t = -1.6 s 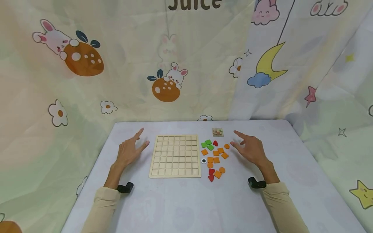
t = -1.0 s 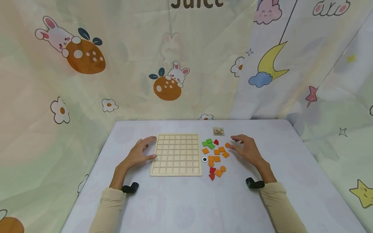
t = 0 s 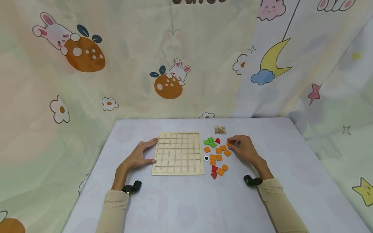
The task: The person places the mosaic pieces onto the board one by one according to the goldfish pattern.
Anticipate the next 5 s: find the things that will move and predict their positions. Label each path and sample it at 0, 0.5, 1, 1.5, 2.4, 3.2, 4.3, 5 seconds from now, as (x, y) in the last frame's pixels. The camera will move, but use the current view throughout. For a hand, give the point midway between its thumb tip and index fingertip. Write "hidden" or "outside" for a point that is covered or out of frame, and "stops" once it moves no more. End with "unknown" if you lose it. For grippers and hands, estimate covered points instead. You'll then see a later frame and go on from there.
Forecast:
orange round mosaic piece: (229, 144) (228, 144) (221, 143) (210, 145) (189, 150) (172, 154) (160, 156) (158, 157)
right hand: (230, 145) (229, 143) (220, 143) (210, 146) (188, 151) (171, 155) (158, 157) (158, 157)

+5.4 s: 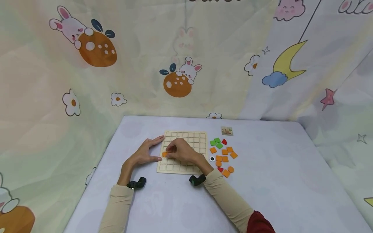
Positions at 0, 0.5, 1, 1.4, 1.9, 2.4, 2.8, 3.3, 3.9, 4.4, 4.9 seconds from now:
orange round mosaic piece: (231, 170) (231, 170) (231, 170) (231, 170) (231, 170) (231, 169) (232, 169) (230, 165) (222, 162) (214, 158) (206, 154)
right hand: (167, 155) (183, 150) (209, 155) (224, 160) (231, 169) (232, 171) (233, 170) (231, 167) (223, 164) (216, 160) (207, 155)

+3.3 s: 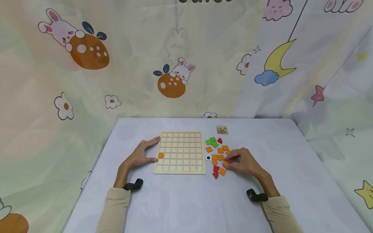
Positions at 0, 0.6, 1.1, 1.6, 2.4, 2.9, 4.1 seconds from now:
orange round mosaic piece: (226, 164) (218, 160) (210, 157) (202, 153) (190, 150) (185, 148) (168, 145)
right hand: (227, 165) (219, 162) (211, 159) (203, 155) (191, 151) (185, 149) (168, 145)

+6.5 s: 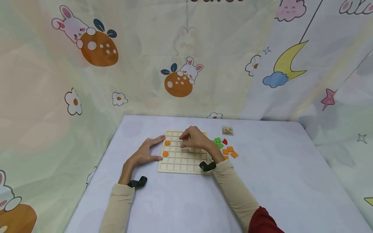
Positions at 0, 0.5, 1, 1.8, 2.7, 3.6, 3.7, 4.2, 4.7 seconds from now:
orange round mosaic piece: (219, 163) (219, 163) (219, 163) (219, 163) (219, 163) (216, 157) (214, 157) (204, 158) (195, 158)
right hand: (181, 144) (194, 147) (203, 149) (218, 152) (220, 164) (217, 160) (215, 159) (205, 159) (195, 160)

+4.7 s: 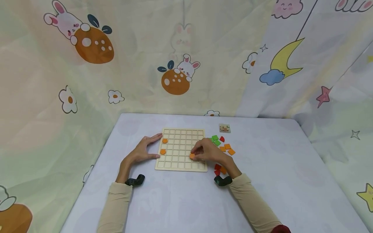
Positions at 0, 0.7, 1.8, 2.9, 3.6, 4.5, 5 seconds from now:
orange round mosaic piece: (192, 156) (178, 156) (169, 158) stops
right hand: (193, 158) (178, 158) (170, 158) (169, 158) (184, 152) (204, 150) (210, 152)

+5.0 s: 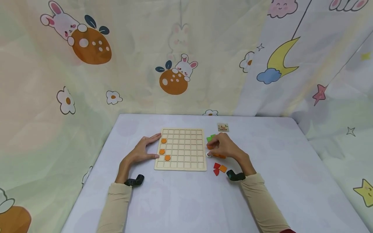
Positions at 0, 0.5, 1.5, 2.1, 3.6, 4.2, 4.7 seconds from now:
red quarter-circle mosaic piece: (217, 166) (217, 166) (216, 165) (215, 162) (195, 155) (183, 155) (178, 156)
right hand: (209, 151) (212, 153) (218, 166) (215, 165) (195, 158) (184, 159) (178, 160)

